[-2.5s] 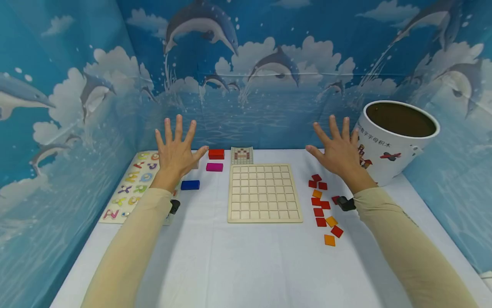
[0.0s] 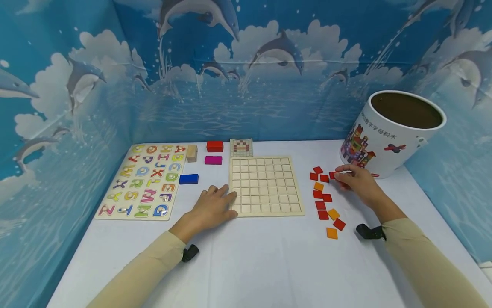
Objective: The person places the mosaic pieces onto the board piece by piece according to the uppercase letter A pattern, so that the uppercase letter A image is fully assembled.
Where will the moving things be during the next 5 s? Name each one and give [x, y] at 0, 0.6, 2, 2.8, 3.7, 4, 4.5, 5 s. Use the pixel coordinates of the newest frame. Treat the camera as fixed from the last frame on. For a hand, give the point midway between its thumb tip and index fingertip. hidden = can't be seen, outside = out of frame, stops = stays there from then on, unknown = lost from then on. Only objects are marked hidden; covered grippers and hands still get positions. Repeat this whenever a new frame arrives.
red square mosaic tile: [333, 175] [270, 157] [261, 161] stops
red square mosaic tile: [317, 170] [317, 170] [317, 170] [321, 167] [273, 162] [270, 166] stops
right hand: [340, 171] [280, 156] [324, 163] [328, 163] [281, 161] [277, 166] [284, 161] [330, 167]

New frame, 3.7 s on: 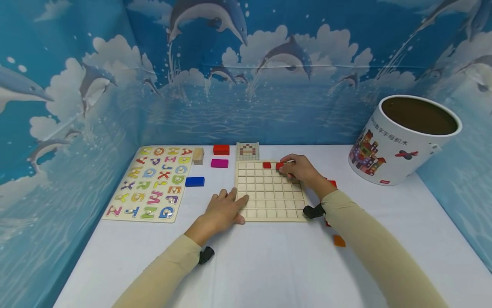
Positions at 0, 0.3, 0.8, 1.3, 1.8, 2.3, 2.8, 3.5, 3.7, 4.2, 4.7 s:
red square mosaic tile: [333, 183] [333, 183] [333, 183] [333, 183] [331, 183] [336, 180] [322, 165] [287, 177] stops
right hand: [288, 165] [284, 170] [291, 166] [338, 172] [338, 183] [341, 180] [328, 164] [293, 178] [293, 179] [324, 168] [328, 178]

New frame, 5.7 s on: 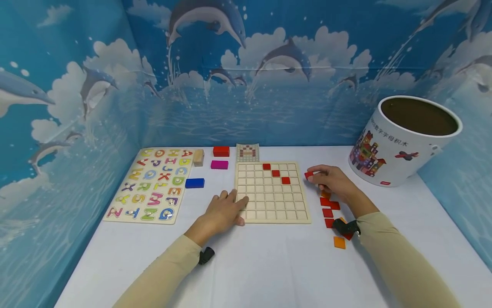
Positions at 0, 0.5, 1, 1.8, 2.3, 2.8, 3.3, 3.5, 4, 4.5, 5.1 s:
red square mosaic tile: [309, 175] [290, 184] [289, 185] stops
red square mosaic tile: [335, 205] [335, 205] [335, 205] [335, 205] [334, 203] [332, 188] [296, 190] [290, 196] stops
right hand: [315, 174] [298, 183] unknown

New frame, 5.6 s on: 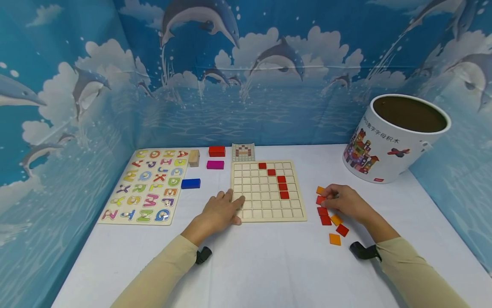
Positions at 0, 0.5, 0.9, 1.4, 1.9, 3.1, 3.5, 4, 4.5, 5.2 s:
red square mosaic tile: [321, 200] [311, 176] [262, 171] [255, 173] stops
red square mosaic tile: [323, 211] [323, 211] [323, 211] [323, 211] [323, 211] [324, 209] [327, 196] [311, 184] [257, 175] [246, 180]
right hand: [328, 200] [316, 173] [271, 167] [264, 169] [313, 178] [330, 208] [331, 194] [316, 184] [265, 176] [259, 178]

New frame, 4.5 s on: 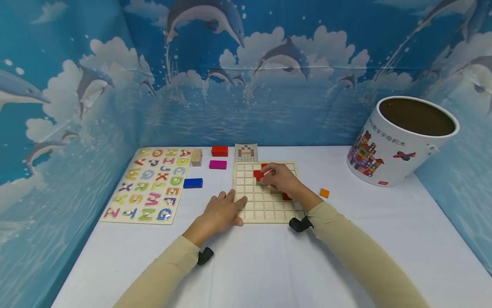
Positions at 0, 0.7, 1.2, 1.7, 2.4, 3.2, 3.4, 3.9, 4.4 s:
red square mosaic tile: [260, 176] [249, 181] stops
red square mosaic tile: [329, 223] [329, 223] [329, 223] [329, 223] [329, 223] [328, 221] [329, 218] [313, 181] [272, 172]
right hand: [268, 177] [262, 178] [323, 190] [337, 214] [332, 219] [332, 221] [332, 213] [318, 181] [279, 172]

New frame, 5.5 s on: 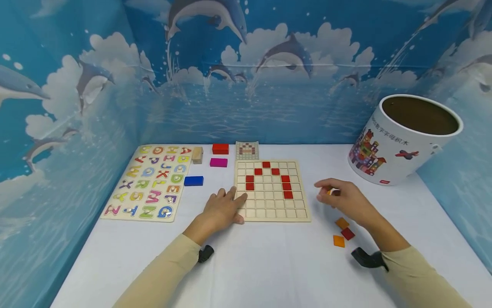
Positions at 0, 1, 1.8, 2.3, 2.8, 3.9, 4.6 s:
red square mosaic tile: [347, 234] [347, 234] [352, 233] [346, 203] [301, 182] [250, 195] [250, 195]
right hand: [321, 191] [354, 232] [354, 233] [352, 201] [309, 181] [272, 186] [333, 185]

